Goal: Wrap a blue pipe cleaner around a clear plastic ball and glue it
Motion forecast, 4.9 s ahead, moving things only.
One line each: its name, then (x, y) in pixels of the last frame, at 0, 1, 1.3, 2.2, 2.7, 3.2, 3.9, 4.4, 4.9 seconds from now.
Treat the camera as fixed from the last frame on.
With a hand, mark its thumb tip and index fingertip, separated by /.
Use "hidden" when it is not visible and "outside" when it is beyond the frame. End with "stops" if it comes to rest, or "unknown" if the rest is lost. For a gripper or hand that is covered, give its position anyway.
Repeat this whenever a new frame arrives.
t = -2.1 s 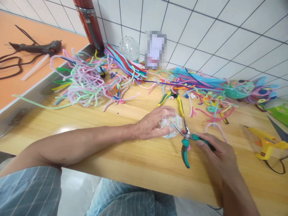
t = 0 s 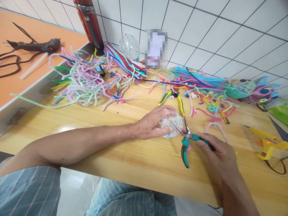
clear plastic ball with blue stripe: (171, 125) (170, 125) (171, 125) (169, 126) (169, 125) (166, 126) (166, 132) stops
teal-handled needle-nose pliers: (189, 138) (188, 139) (188, 140) (186, 141) (189, 141) (194, 138) (207, 133) (227, 149) (231, 167)
left hand: (172, 131)/(178, 118) (172, 135)/(178, 118) (172, 137)/(180, 117) (168, 135)/(179, 118) (170, 136)/(180, 116) (171, 131)/(172, 109) (240, 128)/(192, 136) unknown
right hand: (196, 140)/(190, 135) (196, 141)/(190, 136) (196, 142)/(190, 137) (195, 144)/(189, 139) (198, 143)/(193, 139) (204, 142)/(199, 137) (219, 146)/(218, 135) (245, 167)/(245, 155) (259, 191)/(246, 174)

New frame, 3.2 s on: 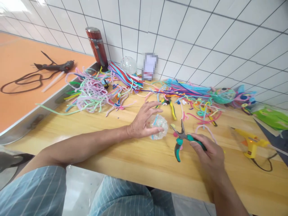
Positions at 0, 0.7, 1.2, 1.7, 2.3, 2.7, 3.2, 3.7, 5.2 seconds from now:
teal-handled needle-nose pliers: (183, 137) (189, 131) (199, 139) (201, 152) (188, 152) (191, 144) (247, 151) (228, 129) (234, 155)
left hand: (162, 130)/(162, 112) (196, 120)/(174, 130) (219, 98)/(187, 111) (225, 141)/(211, 137) (187, 132)/(179, 133) (204, 122)/(193, 123) (226, 128)/(226, 131) (228, 121)/(220, 124) (175, 109)/(170, 106)
right hand: (191, 140)/(186, 136) (198, 140)/(196, 131) (212, 152)/(211, 143) (219, 166)/(213, 156) (203, 159)/(197, 152) (206, 152)/(200, 145) (235, 153)/(217, 154) (221, 136)/(208, 144) (236, 162)/(232, 161)

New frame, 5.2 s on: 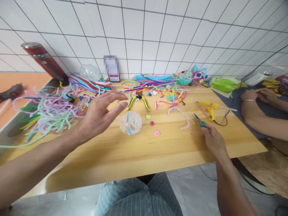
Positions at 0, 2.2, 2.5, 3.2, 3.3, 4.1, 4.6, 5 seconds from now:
teal-handled needle-nose pliers: (202, 124) (195, 123) stops
left hand: (127, 103)/(127, 101) (116, 140)/(119, 140) (112, 135)/(115, 135) (130, 133)/(124, 111) (132, 133)/(126, 110) (125, 131)/(124, 110) (130, 137)/(125, 111) (130, 137)/(126, 110)

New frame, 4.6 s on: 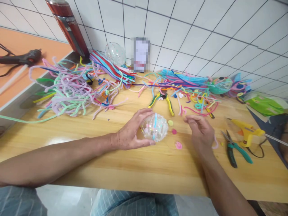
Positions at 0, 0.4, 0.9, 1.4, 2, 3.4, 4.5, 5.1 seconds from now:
short dark blue pipe cleaner piece: hidden hidden hidden (187, 114) hidden hidden (161, 135) (174, 127)
right hand: (187, 119)/(186, 117) (194, 107)/(190, 106) (191, 100)/(191, 102) (187, 111)/(189, 109) (204, 106)/(203, 104) (183, 116)/(186, 115) (161, 131)/(157, 132) (169, 125)/(169, 125)

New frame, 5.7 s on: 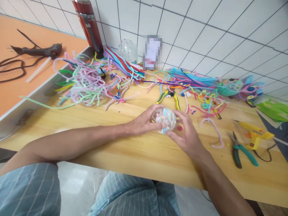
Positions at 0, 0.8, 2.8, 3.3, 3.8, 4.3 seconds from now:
yellow hot glue gun: (255, 133) (255, 133) hidden (201, 131) stops
left hand: (165, 127)/(165, 108) (167, 129)/(167, 109) (166, 132)/(170, 109) stops

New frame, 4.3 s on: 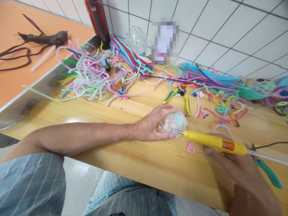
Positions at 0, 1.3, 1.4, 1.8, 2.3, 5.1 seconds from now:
yellow hot glue gun: (215, 142) (213, 141) (213, 141) (213, 141) (213, 143) outside
left hand: (171, 140)/(181, 112) (171, 139)/(181, 113) (171, 139)/(181, 113) (172, 140)/(181, 113) (170, 139)/(181, 115) (169, 134)/(178, 113)
right hand: (202, 148)/(200, 146) (200, 146)/(202, 145) (200, 147)/(201, 146) (199, 149)/(200, 145) (198, 150)/(203, 148) (273, 146)/(280, 153)

